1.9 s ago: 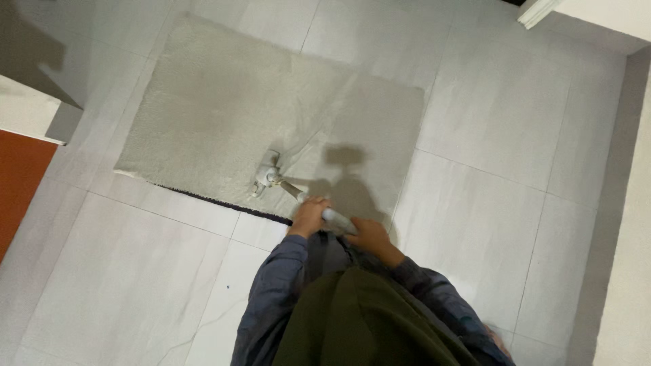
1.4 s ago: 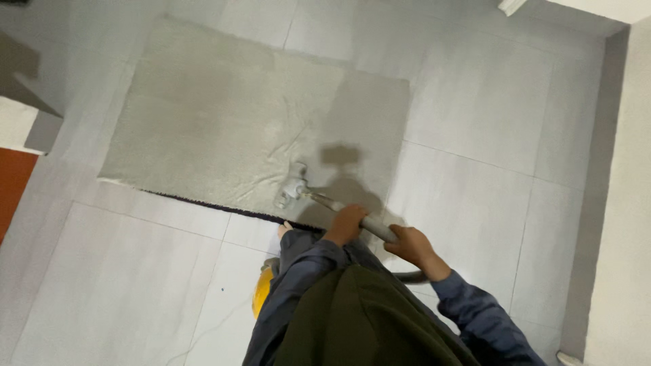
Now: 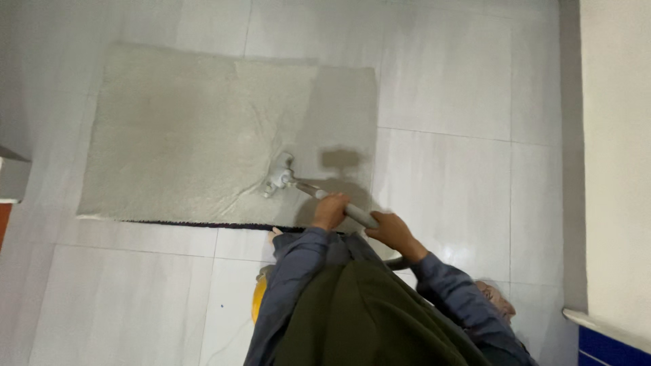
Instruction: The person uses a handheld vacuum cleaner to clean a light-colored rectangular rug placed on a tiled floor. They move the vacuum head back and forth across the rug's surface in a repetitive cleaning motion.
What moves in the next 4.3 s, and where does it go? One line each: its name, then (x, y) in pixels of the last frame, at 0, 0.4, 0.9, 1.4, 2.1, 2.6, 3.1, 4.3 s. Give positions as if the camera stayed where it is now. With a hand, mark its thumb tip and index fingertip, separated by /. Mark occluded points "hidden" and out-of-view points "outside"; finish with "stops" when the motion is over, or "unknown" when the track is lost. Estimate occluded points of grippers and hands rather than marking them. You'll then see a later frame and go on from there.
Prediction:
grey vacuum cleaner wand with floor head: (315, 192) (348, 209) (332, 197) (303, 157) (340, 159) (321, 111) (322, 102) (342, 108)
left hand: (344, 211)/(345, 206) (375, 224)/(376, 221) (360, 217)/(366, 208) (327, 188)/(334, 175) (366, 183)/(371, 177) (344, 137)/(349, 130) (333, 128)/(340, 120) (358, 135)/(368, 126)
right hand: (366, 231)/(371, 218) (396, 252)/(403, 238) (384, 241)/(390, 230) (348, 205)/(354, 194) (380, 194)/(389, 188) (359, 151)/(368, 143) (345, 152)/(353, 148) (381, 152)/(384, 144)

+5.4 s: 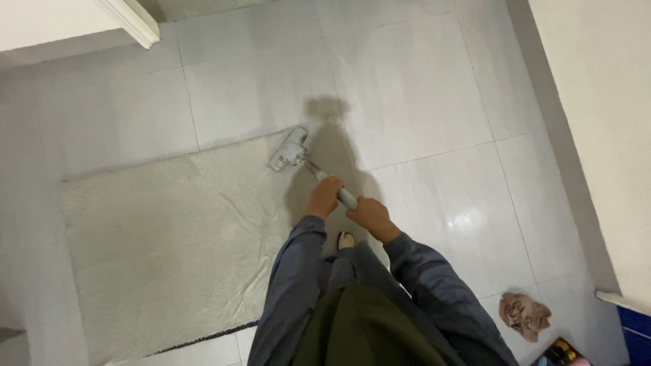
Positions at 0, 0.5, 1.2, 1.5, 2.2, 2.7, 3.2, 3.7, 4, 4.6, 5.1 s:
grey vacuum cleaner wand with floor head: (318, 174) (341, 210) (350, 169) (349, 175) (363, 222) (359, 191) (357, 170) (375, 210) (378, 244) (346, 234) (353, 248)
left hand: (334, 193)/(341, 186) (361, 233)/(366, 226) (361, 194)/(371, 189) (363, 203)/(371, 196) (381, 248)/(389, 242) (376, 218)/(386, 210) (373, 191)/(380, 186) (389, 234)/(399, 228) (392, 266)/(402, 265) (360, 257)/(369, 251) (368, 267)/(377, 259)
right hand: (348, 212)/(360, 209) (371, 254)/(385, 247) (373, 220)/(386, 219) (374, 224)/(386, 223) (390, 276)/(401, 269) (388, 241)/(401, 239) (378, 212)/(390, 213) (397, 255)/(410, 259) (403, 293)/(414, 294) (374, 292)/(386, 281) (383, 297)/(394, 289)

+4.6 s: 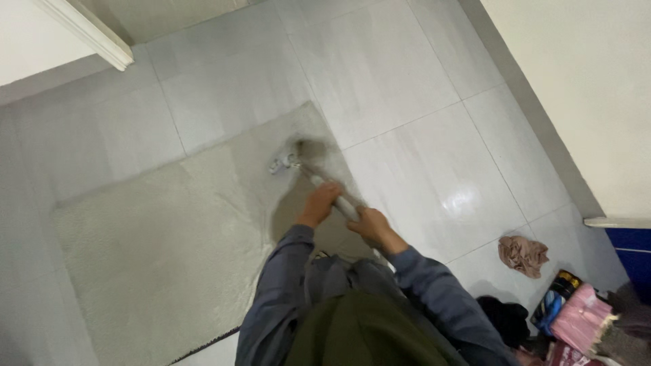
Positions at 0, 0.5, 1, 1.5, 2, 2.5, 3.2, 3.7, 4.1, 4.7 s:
grey vacuum cleaner wand with floor head: (314, 178) (326, 193) (362, 237) (372, 250) (346, 181) (356, 199) (385, 264) (365, 270) (294, 246) (296, 248)
left hand: (332, 199)/(339, 192) (342, 210)/(350, 201) (384, 257)/(390, 248) (395, 268)/(402, 262) (361, 204)/(369, 200) (372, 222)/(379, 217) (404, 292)/(415, 286) (388, 298)/(399, 290) (316, 265)/(326, 254) (319, 266)/(326, 255)
right hand: (347, 224)/(358, 215) (358, 231)/(369, 224) (402, 277)/(414, 271) (419, 296)/(428, 286) (377, 238)/(386, 225) (391, 250)/(398, 239) (430, 322)/(437, 307) (420, 329)/(423, 307) (348, 287)/(352, 270) (348, 285)/(353, 274)

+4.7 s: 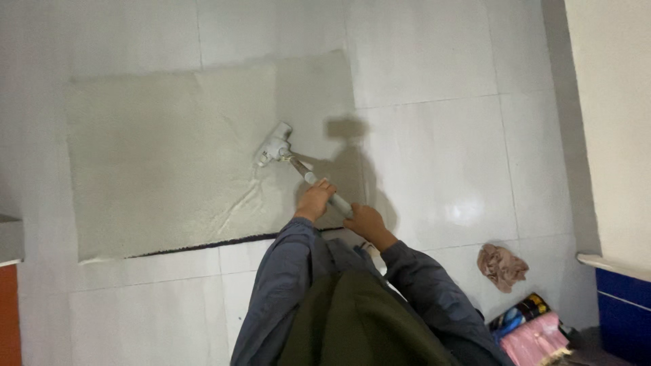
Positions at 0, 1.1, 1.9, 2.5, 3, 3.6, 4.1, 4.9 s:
grey vacuum cleaner wand with floor head: (307, 175) (348, 239) (263, 240) (323, 240) (344, 253) (293, 247) (279, 239) (367, 251)
left hand: (323, 199)/(333, 191) (365, 267)/(377, 254) (290, 257)/(295, 242) (352, 257)/(359, 246) (369, 268)/(376, 258) (322, 267)/(329, 251) (303, 255)/(310, 243) (393, 263)/(402, 253)
right hand: (346, 222)/(354, 214) (400, 298)/(404, 279) (320, 270)/(326, 255) (383, 281)/(387, 263) (403, 297)/(407, 284) (357, 289)/(357, 267) (333, 273)/(339, 257) (430, 296)/(434, 282)

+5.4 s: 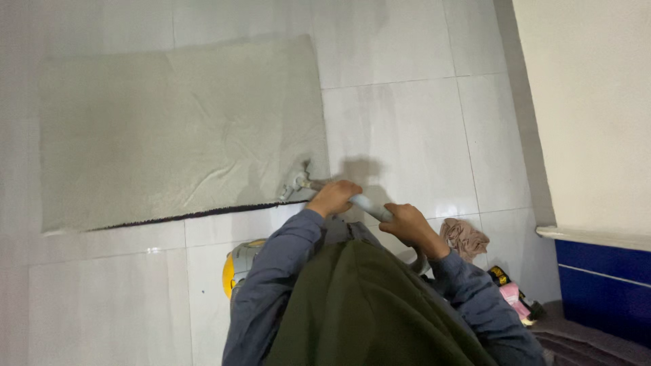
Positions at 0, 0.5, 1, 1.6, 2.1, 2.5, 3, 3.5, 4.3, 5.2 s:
grey vacuum cleaner wand with floor head: (323, 186) (304, 159) (329, 180) (323, 135) (330, 140) (339, 163) (343, 194) (352, 217) (353, 206) (335, 118)
left hand: (350, 203)/(359, 193) (319, 176)/(326, 167) (346, 203)/(355, 190) (336, 154)/(348, 146) (342, 170)/(349, 153) (347, 197)/(356, 180) (348, 229)/(358, 213) (359, 254)/(370, 238) (369, 240)/(378, 224) (354, 153)/(362, 136)
right hand: (381, 225)/(385, 214) (342, 200)/(346, 192) (372, 225)/(380, 219) (357, 182)/(367, 177) (356, 188)/(366, 186) (359, 218)/(371, 213) (361, 253)/(373, 247) (373, 279)/(385, 274) (382, 261)/(393, 262) (368, 168)/(379, 169)

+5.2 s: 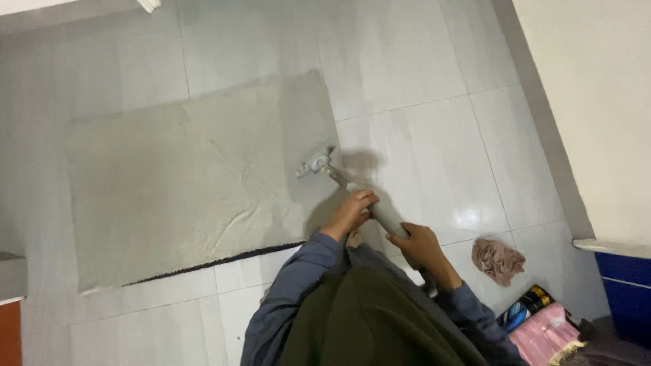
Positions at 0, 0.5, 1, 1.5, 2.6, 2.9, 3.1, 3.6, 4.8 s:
grey vacuum cleaner wand with floor head: (348, 185) (334, 126) (323, 73) (327, 80) (347, 184) (350, 199) (352, 208) (358, 246) (334, 269)
left hand: (371, 217)/(377, 200) (352, 156)/(360, 141) (336, 106)/(342, 92) (339, 112)/(345, 98) (362, 217)/(369, 202) (363, 230)/(372, 216) (362, 237)/(372, 225) (365, 279)/(375, 266) (347, 296)/(359, 284)
right hand: (388, 236)/(399, 233) (366, 169)/(377, 175) (343, 108)/(353, 109) (347, 113)/(357, 118) (374, 233)/(385, 235) (379, 250)/(387, 247) (376, 259)/(386, 258) (375, 306)/(390, 310) (371, 332)/(381, 320)

